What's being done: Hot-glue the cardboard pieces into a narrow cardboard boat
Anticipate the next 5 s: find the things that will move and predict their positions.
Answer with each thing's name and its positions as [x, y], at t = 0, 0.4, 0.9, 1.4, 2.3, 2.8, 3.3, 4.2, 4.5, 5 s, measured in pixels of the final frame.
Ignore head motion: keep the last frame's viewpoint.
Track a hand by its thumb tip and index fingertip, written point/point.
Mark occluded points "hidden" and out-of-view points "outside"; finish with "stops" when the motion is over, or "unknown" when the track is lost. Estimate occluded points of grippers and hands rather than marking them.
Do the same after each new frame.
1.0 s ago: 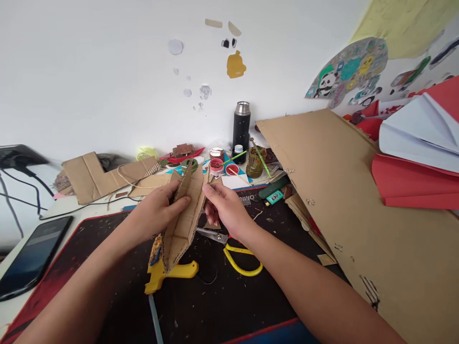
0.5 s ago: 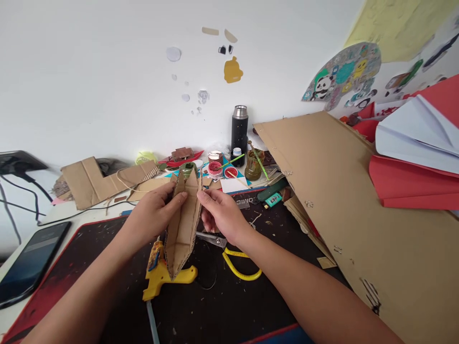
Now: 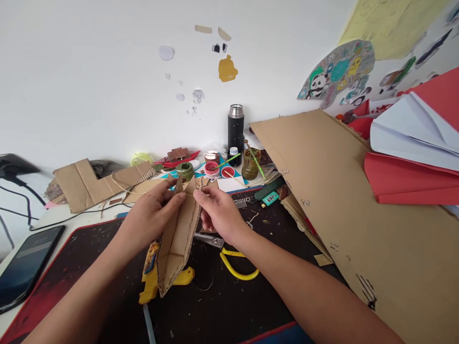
narrow cardboard boat hull: [179, 233] [178, 232] [177, 231] [177, 232] [170, 233] [157, 222] [144, 215] [100, 201] [121, 203] [159, 226]
yellow hot glue gun: [151, 279] [151, 279] [151, 279] [151, 279] [151, 279] [151, 279] [151, 280] [188, 200] [200, 187] [217, 179]
left hand: [187, 192]/[183, 188] [185, 192]/[182, 197] [184, 192]/[184, 197] [186, 195]/[188, 199] [181, 191]/[181, 199] [163, 182]/[167, 187] [144, 174]/[151, 179] [94, 162]/[109, 166] [115, 164]/[129, 171] [159, 187]/[162, 190]
right hand: [191, 189]/[195, 198] [191, 190]/[196, 195] [191, 192]/[197, 198] [190, 194]/[194, 198] [191, 192]/[192, 199] [187, 197]/[188, 206] [148, 315]/[162, 264] [190, 197]/[195, 208] [204, 182]/[202, 197] [214, 169]/[207, 188]

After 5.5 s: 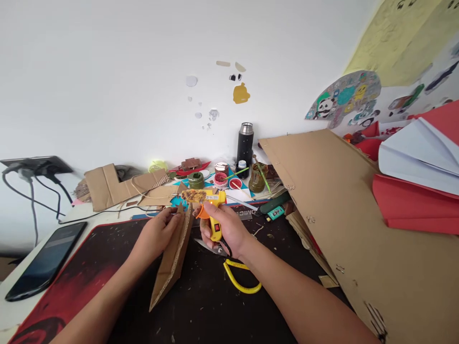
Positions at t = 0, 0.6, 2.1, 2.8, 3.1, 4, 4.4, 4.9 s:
narrow cardboard boat hull: [173, 256] [168, 257] [168, 252] [185, 247] [188, 244] stops
yellow hot glue gun: [210, 203] [206, 203] [193, 212] [197, 213] stops
left hand: [180, 212]/[181, 212] [186, 226]/[185, 218] [170, 214]/[173, 209] [178, 216]/[176, 206] stops
right hand: [204, 200]/[198, 215] [202, 200]/[198, 215] [187, 217]/[195, 229] [192, 220]/[199, 228] [192, 218]/[200, 229] [191, 219]/[196, 225] stops

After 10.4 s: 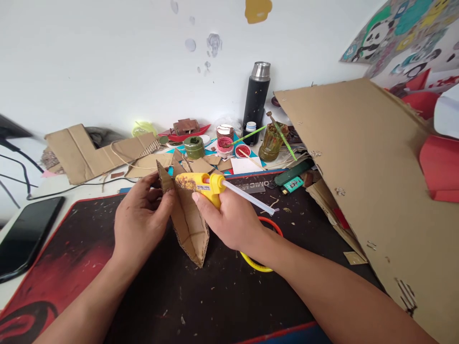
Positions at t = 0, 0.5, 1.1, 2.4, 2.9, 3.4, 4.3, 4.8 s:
left hand: [172, 190]/[168, 172] [173, 190]/[169, 172] [175, 190]/[171, 173] [177, 192]/[175, 176] stops

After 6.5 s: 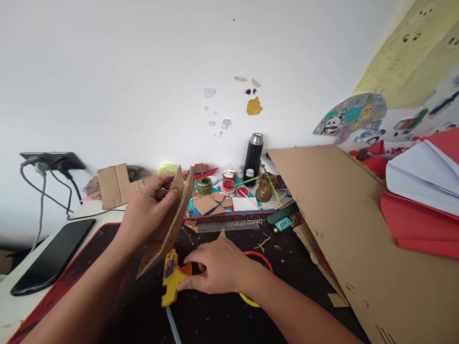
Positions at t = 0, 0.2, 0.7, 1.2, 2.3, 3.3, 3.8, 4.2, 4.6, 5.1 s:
narrow cardboard boat hull: [166, 227] [167, 232] [188, 244] [199, 251] [198, 255] [193, 265] [195, 266] stops
left hand: [177, 188]/[177, 178] [178, 191]/[179, 181] [195, 205]/[198, 196] [205, 213]/[205, 204] [211, 213]/[207, 210] [209, 219]/[208, 219] [210, 220]/[209, 222] [212, 221]/[210, 224] [212, 221]/[209, 226] [213, 221]/[211, 222]
right hand: [175, 287]/[185, 270] [189, 246]/[193, 251] [215, 206]/[214, 210] [218, 205]/[219, 212] [220, 214]/[225, 217] [217, 219]/[223, 222] stops

